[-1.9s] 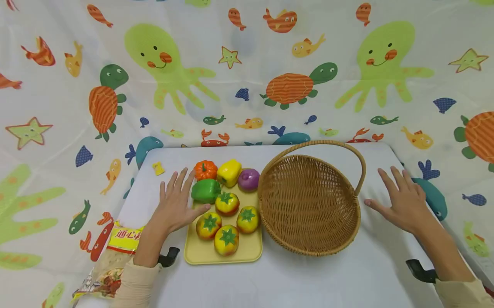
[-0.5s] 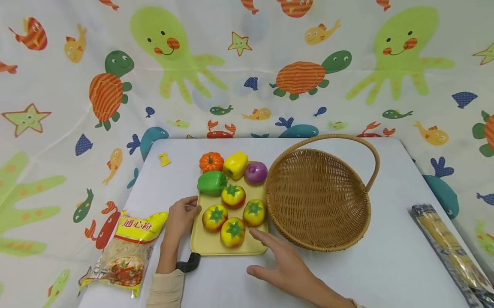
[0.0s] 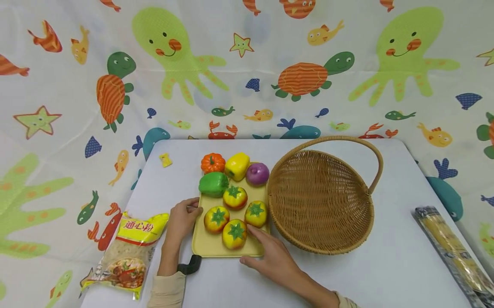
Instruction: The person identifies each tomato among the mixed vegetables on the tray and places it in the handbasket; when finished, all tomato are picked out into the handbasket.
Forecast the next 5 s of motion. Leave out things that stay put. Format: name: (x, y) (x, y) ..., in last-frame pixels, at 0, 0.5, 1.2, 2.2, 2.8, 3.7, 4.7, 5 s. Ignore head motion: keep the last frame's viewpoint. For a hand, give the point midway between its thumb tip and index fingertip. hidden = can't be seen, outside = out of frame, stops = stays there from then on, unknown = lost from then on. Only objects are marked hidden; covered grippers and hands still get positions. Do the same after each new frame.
red and yellow tomato: (235, 234) (235, 234) (235, 236) (243, 247) (289, 211) (291, 183) (291, 195) (290, 195)
right hand: (239, 242) (237, 236) (231, 235) (241, 245) (287, 206) (287, 183) (287, 194) (288, 194)

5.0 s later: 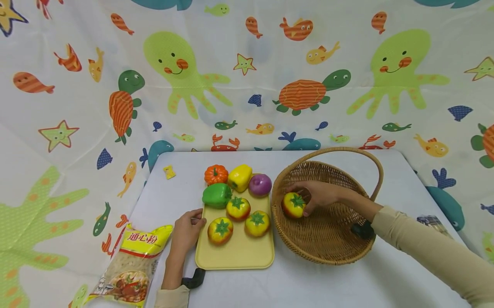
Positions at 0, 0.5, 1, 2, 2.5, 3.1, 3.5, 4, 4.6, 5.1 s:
red and yellow tomato: (293, 205) (301, 209) (302, 209) (317, 202) stops
right hand: (291, 204) (290, 204) (290, 202) (298, 209) (250, 260) (247, 238) (247, 227) (250, 219) (249, 221) (244, 225)

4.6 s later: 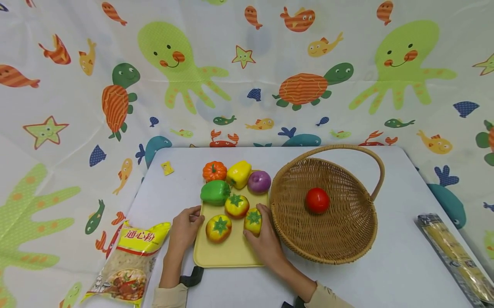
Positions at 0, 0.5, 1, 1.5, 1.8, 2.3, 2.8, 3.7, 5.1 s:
red and yellow tomato: (254, 222) (250, 226) (244, 237) (263, 240) (287, 220) (305, 195) (300, 185) (295, 188) (295, 194)
right hand: (247, 219) (243, 223) (234, 235) (251, 240) (276, 222) (295, 196) (292, 185) (287, 190) (288, 195)

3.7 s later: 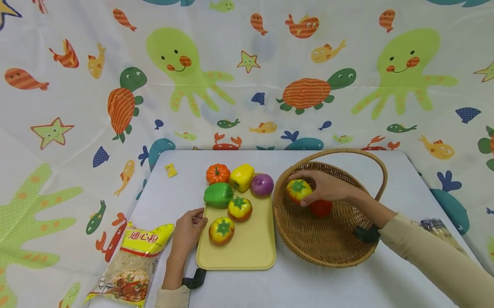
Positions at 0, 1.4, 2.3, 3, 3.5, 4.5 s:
red and yellow tomato: (299, 191) (299, 198) (299, 208) stops
right hand: (290, 193) (291, 198) (291, 200) (293, 186) (287, 216) (227, 240)

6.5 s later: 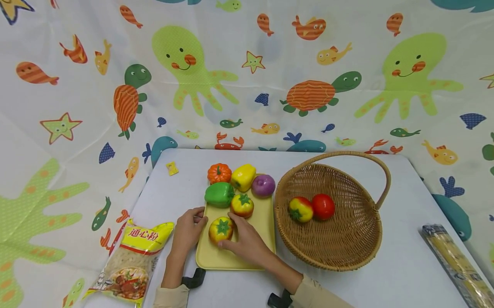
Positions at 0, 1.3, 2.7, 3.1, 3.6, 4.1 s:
red and yellow tomato: (221, 229) (220, 234) (238, 237) (265, 229) (297, 211) (303, 209)
right hand: (218, 228) (214, 232) (233, 235) (262, 228) (292, 210) (299, 207)

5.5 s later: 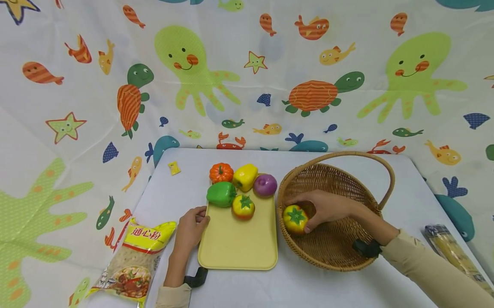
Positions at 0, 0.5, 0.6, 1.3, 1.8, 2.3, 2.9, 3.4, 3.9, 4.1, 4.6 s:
red and yellow tomato: (295, 219) (301, 227) (301, 227) (302, 229) (323, 232) stops

